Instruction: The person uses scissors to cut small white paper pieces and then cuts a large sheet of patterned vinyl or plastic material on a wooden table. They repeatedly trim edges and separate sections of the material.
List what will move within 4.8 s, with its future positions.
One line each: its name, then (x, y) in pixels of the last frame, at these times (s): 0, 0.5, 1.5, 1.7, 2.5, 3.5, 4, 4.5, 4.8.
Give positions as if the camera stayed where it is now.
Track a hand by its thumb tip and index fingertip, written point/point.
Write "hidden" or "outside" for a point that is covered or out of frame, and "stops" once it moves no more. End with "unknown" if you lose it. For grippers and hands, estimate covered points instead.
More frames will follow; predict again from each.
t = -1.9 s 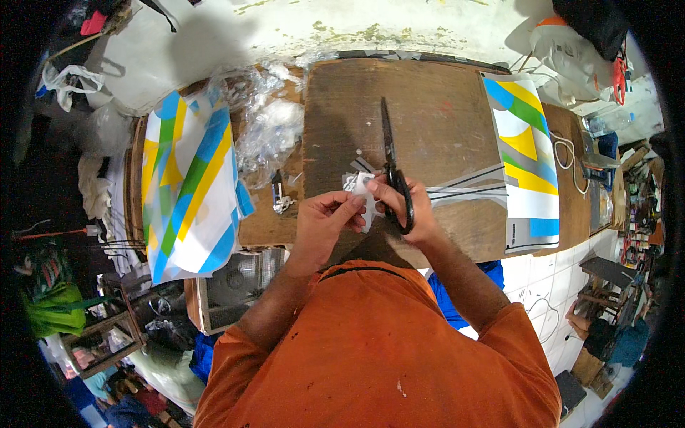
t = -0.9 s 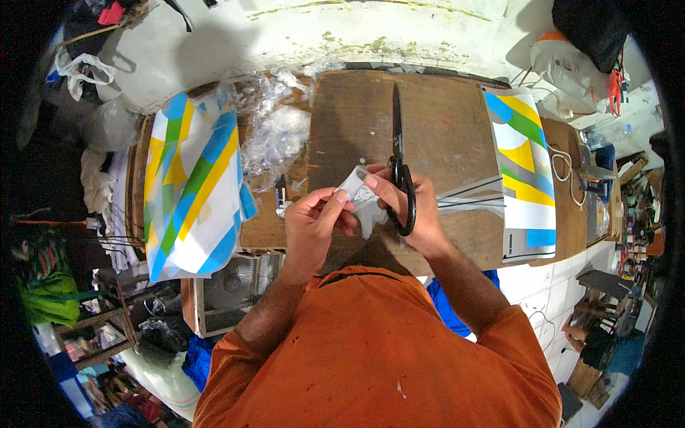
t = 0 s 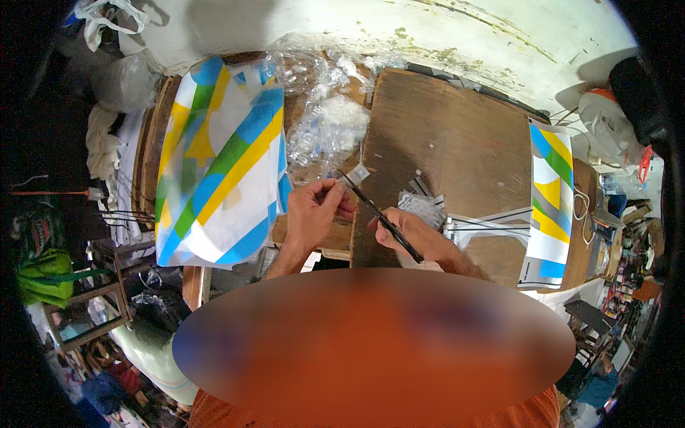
black scissors: (381, 216) (310, 116) (419, 146) (469, 210) (425, 208) (502, 219) (537, 266) (555, 297) (560, 315)
stack of white printed film pieces: (421, 209) (421, 209) (421, 209) (421, 209) (421, 209) (438, 189) (472, 241) (480, 269) (482, 281)
left hand: (340, 184)/(347, 189) (291, 98)/(297, 106) (296, 73)/(298, 75) (288, 74)/(288, 73) (460, 396)/(478, 377) (424, 183)/(426, 175) (468, 238)/(469, 220) (476, 260)/(488, 240) (477, 277)/(491, 249)
right hand: (372, 234)/(382, 235) (306, 131)/(324, 151) (431, 152)/(421, 176) (468, 212)/(450, 224) (421, 215)/(432, 206) (472, 208)/(458, 209) (489, 237)/(483, 245) (509, 261)/(500, 250) (511, 274)/(502, 265)

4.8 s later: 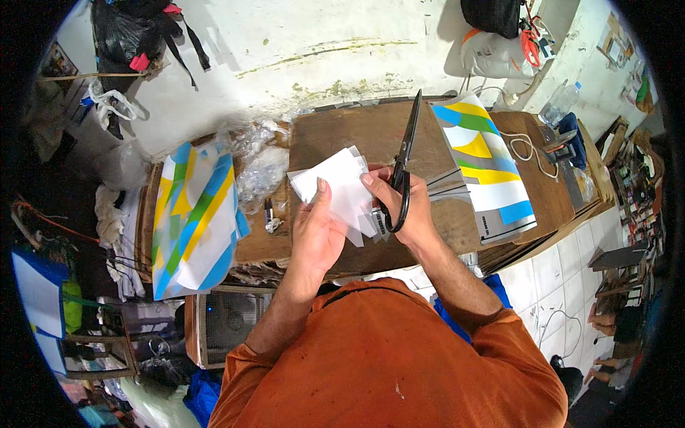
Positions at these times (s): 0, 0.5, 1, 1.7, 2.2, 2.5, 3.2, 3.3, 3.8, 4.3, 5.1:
black scissors: (402, 163) (397, 169) (402, 201) (398, 222) stops
stack of white printed film pieces: (338, 190) (346, 206) (326, 199) (358, 198) (357, 203) (357, 208) (354, 214) (350, 211) (359, 209) stops
left hand: (320, 182)/(340, 169) (281, 189)/(342, 184) (303, 208)/(316, 194) (335, 209)/(359, 200) (332, 206)/(353, 193) (336, 212)/(357, 199) (333, 219)/(349, 203) (328, 218)/(343, 202) (336, 217)/(348, 202) (326, 217)/(345, 208) (342, 221)/(354, 215)
right hand: (366, 177)/(366, 181) (364, 187)/(372, 186) (406, 220)/(418, 207) (373, 218)/(369, 168) (384, 212)/(380, 187) (389, 244)/(370, 168) (378, 219)/(380, 156) (391, 181)/(395, 151) (378, 194)/(371, 199) (356, 211)/(357, 207) (363, 206)/(362, 200)

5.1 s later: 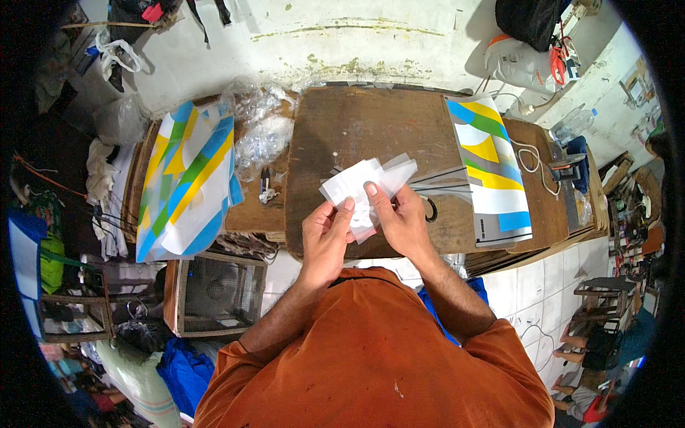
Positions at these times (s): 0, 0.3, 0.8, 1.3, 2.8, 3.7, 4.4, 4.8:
black scissors: (428, 207) (407, 194) (421, 206) (376, 237) (375, 224) (355, 201) (322, 191) (320, 189)
stack of white printed film pieces: (364, 192) (331, 182) (310, 167) (339, 168) (356, 190) (261, 180) hidden hidden
bunch of clear film offcuts with black lines: (439, 184) (439, 184) (439, 184) (439, 184) (439, 184) (439, 184) (439, 184) (382, 155)
left hand: (346, 202)/(358, 197) (313, 193)/(321, 188) (293, 179)/(301, 178) (320, 179)/(327, 181) (345, 199)/(351, 206) (259, 182)/(261, 185) (251, 163)/(247, 154) (293, 197)/(292, 180)
right hand: (371, 190)/(369, 183) (412, 201)/(420, 193) (400, 222)/(407, 227) (385, 262)/(362, 242) (365, 248)/(372, 245) (356, 211)/(355, 228) (328, 216)/(341, 205) (368, 193)/(389, 175)

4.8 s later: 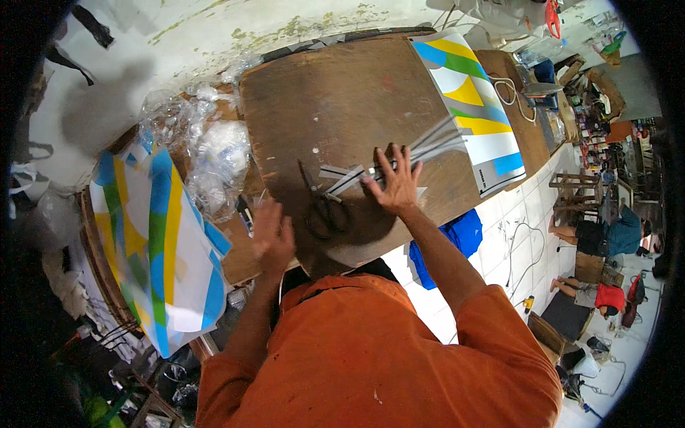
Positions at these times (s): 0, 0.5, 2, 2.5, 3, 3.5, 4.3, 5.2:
bunch of clear film offcuts with black lines: (401, 163) (390, 159) (434, 259) (473, 206) hidden hidden hidden hidden
roll of blue, yellow and green patterned film: (474, 109) (474, 109) (474, 109) (474, 109) (470, 122) (444, 115) (440, 112) (365, 139)
left hand: (288, 220)/(277, 201) (330, 225)/(319, 204) (434, 245)/(429, 241) (434, 257)/(427, 245) (438, 221)/(432, 210) (421, 156)/(393, 139) (441, 169)/(416, 156) (317, 243)/(292, 237)
right hand: (364, 180)/(380, 151) (370, 202)/(366, 186) (428, 258)/(417, 255) (470, 212)/(471, 213) (503, 173)/(508, 160) (489, 191)/(491, 173) (494, 150)/(504, 132) (440, 140)/(451, 129)

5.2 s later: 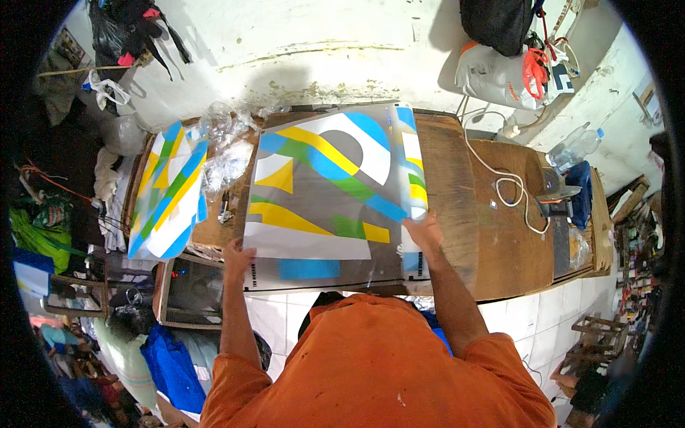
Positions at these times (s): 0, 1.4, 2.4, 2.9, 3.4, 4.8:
black scissors: (260, 216) (260, 216) (220, 244) (338, 286) (416, 312) (414, 306)
roll of blue, yellow and green patterned film: (337, 196) (368, 198) (384, 198) (384, 198) (384, 198) (381, 203)
left hand: (253, 248)/(244, 236) (271, 236)/(263, 225) (217, 230)/(224, 230) (331, 277)/(344, 278) (392, 292)/(398, 270) (406, 283)/(409, 271)
right hand: (404, 220)/(428, 215) (461, 228)/(489, 223) (358, 284)/(353, 280) (355, 315)/(341, 298) (404, 331)/(406, 322) (411, 301)/(399, 321)

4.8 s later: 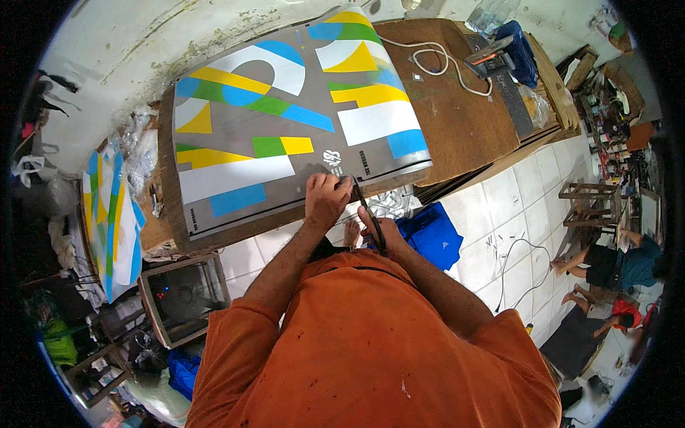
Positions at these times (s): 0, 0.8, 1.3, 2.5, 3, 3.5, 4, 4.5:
black scissors: (368, 212) (355, 167) (342, 129) (329, 77) (325, 75) (327, 80) (325, 75) (321, 60)
roll of blue, yellow and green patterned film: (298, 123) (295, 121) (284, 115) (265, 107) (262, 110) (263, 111) (261, 109) (256, 106)
left hand: (350, 191)/(348, 177) (349, 189)/(347, 180) (342, 181)/(340, 173) (323, 169)/(321, 157) (323, 173)/(319, 164) (319, 175)/(316, 167) (315, 171)/(312, 163) (314, 172)/(311, 162)
right hand: (362, 208)/(363, 236) (352, 152)/(354, 185) (338, 104)/(332, 136) (322, 57)/(329, 86) (318, 58)/(323, 85) (324, 60)/(330, 91) (316, 57)/(315, 87) (310, 44)/(307, 70)

